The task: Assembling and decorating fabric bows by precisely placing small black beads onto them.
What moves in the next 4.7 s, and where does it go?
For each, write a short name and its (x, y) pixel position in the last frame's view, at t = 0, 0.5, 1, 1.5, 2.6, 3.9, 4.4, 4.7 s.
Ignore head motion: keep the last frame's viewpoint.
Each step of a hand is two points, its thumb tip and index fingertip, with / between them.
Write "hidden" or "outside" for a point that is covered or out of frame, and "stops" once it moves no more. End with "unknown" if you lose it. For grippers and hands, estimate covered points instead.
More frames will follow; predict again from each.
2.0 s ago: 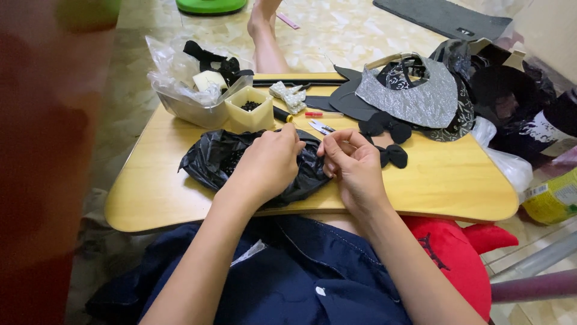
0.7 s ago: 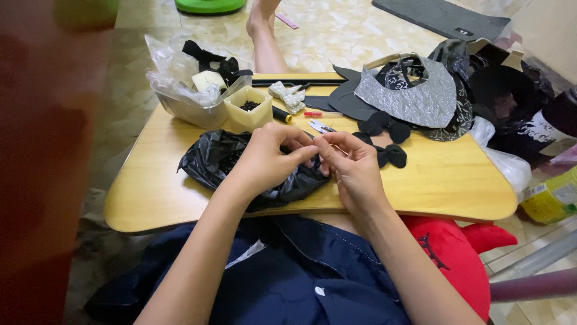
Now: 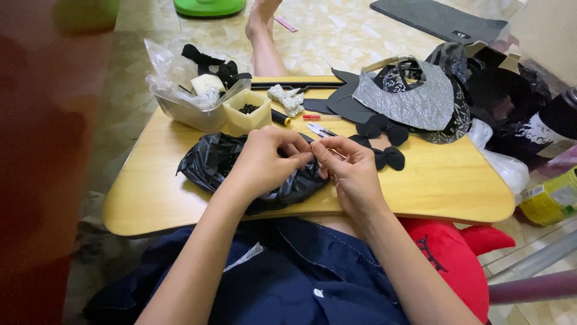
black fabric bow with rhinestone: hidden hidden hidden hidden hidden (249, 162) (273, 164) (258, 160)
left hand: (303, 159)/(307, 157) (299, 153)/(302, 150) (301, 155)/(304, 153) (281, 145)/(281, 146) (210, 109)/(214, 108) (248, 92)/(268, 108) (241, 124)/(251, 124) (219, 127)/(230, 122)
right hand: (313, 144)/(316, 144) (313, 145)/(316, 144) (313, 144)/(316, 145) (312, 144)/(316, 143) (315, 140)/(315, 142) (318, 140)/(320, 127) (310, 148)/(304, 146) (308, 152)/(302, 148)

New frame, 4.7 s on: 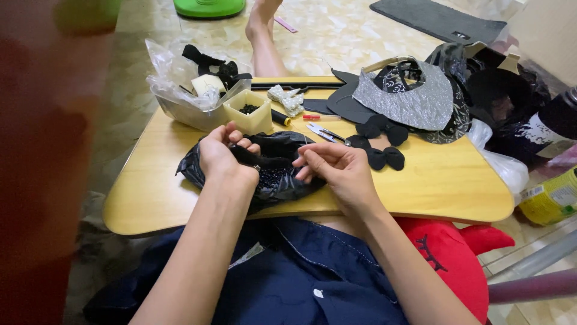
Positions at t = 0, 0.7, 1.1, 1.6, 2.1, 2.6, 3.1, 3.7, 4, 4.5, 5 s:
black fabric bow with rhinestone: (258, 161) (273, 162) (293, 139) (291, 145) (289, 149) (288, 149) (288, 149) (301, 136) (304, 133) stops
thin sewing needle with thread: (307, 142) (293, 144) hidden hidden hidden hidden hidden hidden hidden hidden hidden
left hand: (219, 128)/(230, 123) (233, 132)/(245, 128) (281, 103)/(283, 108) (281, 121)/(278, 115) (281, 117)/(279, 118) (274, 114)/(271, 118) (273, 113)/(273, 121) (277, 122)/(276, 122) (280, 113)/(280, 122) (276, 117)/(277, 123) (278, 120)/(276, 122)
right hand: (307, 153)/(301, 149) (288, 176)/(294, 157) (305, 150)/(309, 145) (304, 155)/(308, 149) (302, 157)/(305, 151) (301, 158)/(305, 151) (300, 158)/(305, 152) (313, 147)/(316, 146) (317, 145)/(319, 144) stops

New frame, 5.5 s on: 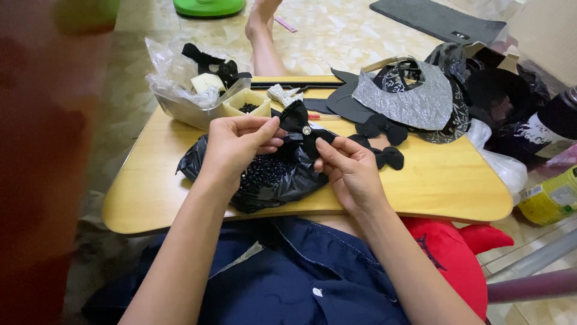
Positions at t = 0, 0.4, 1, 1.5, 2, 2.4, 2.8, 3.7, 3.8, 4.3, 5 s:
black fabric bow with rhinestone: (306, 130) (306, 131) (303, 133) (297, 163) (306, 177) (310, 178) (314, 172) (310, 175) (311, 174) (308, 170) (309, 169)
left hand: (275, 120)/(275, 124) (275, 123)/(275, 124) (274, 117)/(275, 118) (289, 138)/(288, 130) (302, 152)/(303, 148) (304, 154)/(305, 151) (302, 152)/(303, 150) (297, 151)/(298, 149) (299, 150)/(300, 148) (291, 146)/(293, 145) (297, 146)/(297, 143)

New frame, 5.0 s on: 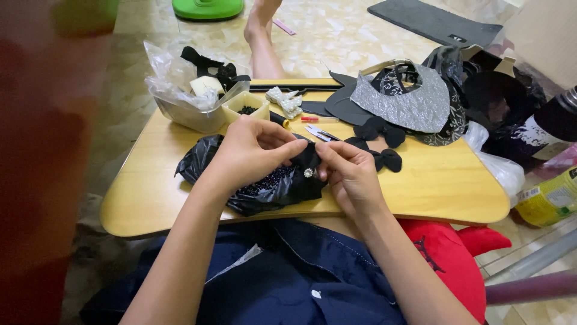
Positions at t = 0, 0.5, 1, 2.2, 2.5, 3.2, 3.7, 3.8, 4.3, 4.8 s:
black fabric bow with rhinestone: (308, 172) (303, 177) (303, 178) (285, 163) (284, 163) (280, 164) (279, 163) (279, 164) (281, 166) (266, 155)
left hand: (297, 148)/(296, 146) (304, 152)/(303, 148) (303, 155)/(302, 151) (282, 134)/(280, 135) (280, 134)/(278, 134) (276, 137)/(274, 138) (273, 136)/(272, 138) (275, 136)/(273, 138) (275, 138)/(275, 140) (264, 126)/(255, 126)
right hand: (317, 144)/(317, 147) (315, 146)/(315, 147) (316, 148)/(316, 149) (318, 149)/(320, 135) (320, 143)/(312, 136) (362, 129)/(359, 123) (360, 109)/(359, 106) (355, 107)/(357, 106) (350, 111)/(354, 112) (353, 112)/(353, 109)

